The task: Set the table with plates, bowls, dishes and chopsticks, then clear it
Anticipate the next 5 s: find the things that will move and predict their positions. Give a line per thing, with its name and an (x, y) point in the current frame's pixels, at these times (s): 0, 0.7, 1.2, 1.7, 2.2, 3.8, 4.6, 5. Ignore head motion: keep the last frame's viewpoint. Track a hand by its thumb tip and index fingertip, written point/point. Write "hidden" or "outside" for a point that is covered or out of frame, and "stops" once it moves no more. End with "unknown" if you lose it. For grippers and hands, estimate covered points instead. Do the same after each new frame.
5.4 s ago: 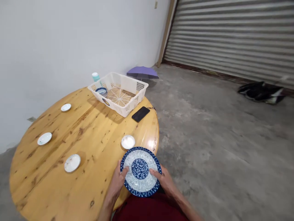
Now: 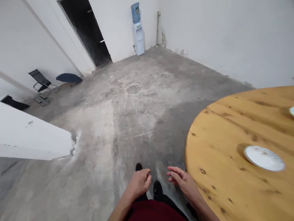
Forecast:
left hand: (149, 176)/(151, 177) (154, 122)/(157, 124) (185, 94)/(185, 98) (229, 79)/(230, 84) (267, 72)/(265, 80) unknown
right hand: (171, 172)/(168, 169) (161, 128)/(162, 132) (191, 99)/(189, 99) (216, 88)/(215, 89) (229, 83)/(231, 84) (275, 89)/(275, 93) outside outside

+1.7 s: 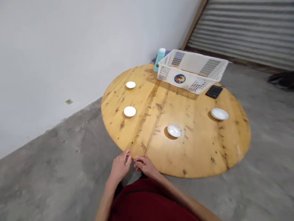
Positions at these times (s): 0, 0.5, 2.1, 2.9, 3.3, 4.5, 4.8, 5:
small white dish: (131, 85) (131, 85) hidden (135, 108) (135, 109) (120, 130) (112, 161) (109, 175)
left hand: (129, 156)/(130, 153) (120, 132)/(123, 131) unknown
right hand: (135, 164)/(132, 163) (123, 152)/(121, 149) (123, 125)/(124, 124) (136, 111)/(139, 111) (136, 112)/(140, 112) (118, 133)/(118, 133) (110, 167)/(111, 164) (105, 182)/(107, 179)

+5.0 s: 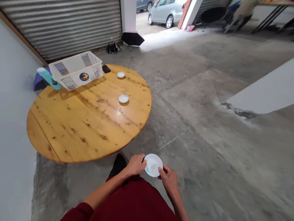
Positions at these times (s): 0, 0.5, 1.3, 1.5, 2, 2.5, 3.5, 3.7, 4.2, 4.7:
small white dish: (153, 165) (153, 134) (130, 102) (126, 100) (124, 101) (123, 102) (142, 111) (147, 107) (180, 93) (172, 85)
left hand: (145, 160)/(145, 163) (146, 131)/(147, 135) (124, 103)/(125, 104) (121, 102)/(122, 103) (119, 102)/(119, 103) (119, 103)/(117, 103) (136, 112)/(137, 113) (142, 108)/(143, 109) (174, 93)/(173, 95) (168, 86)/(168, 87)
right hand: (159, 167)/(156, 168) (157, 133)/(156, 137) (134, 99)/(134, 103) (130, 98)/(129, 100) (128, 98)/(127, 100) (127, 99)/(125, 100) (145, 108)/(144, 111) (151, 104)/(150, 107) (183, 89)/(181, 94) (175, 81)/(174, 86)

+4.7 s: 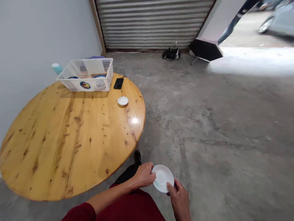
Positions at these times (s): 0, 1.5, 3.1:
small white dish: (162, 179) (121, 104) (131, 104)
left hand: (153, 174)/(153, 173) (117, 104)/(118, 106) unknown
right hand: (168, 181)/(167, 180) (126, 101)/(124, 102) (134, 102)/(133, 103)

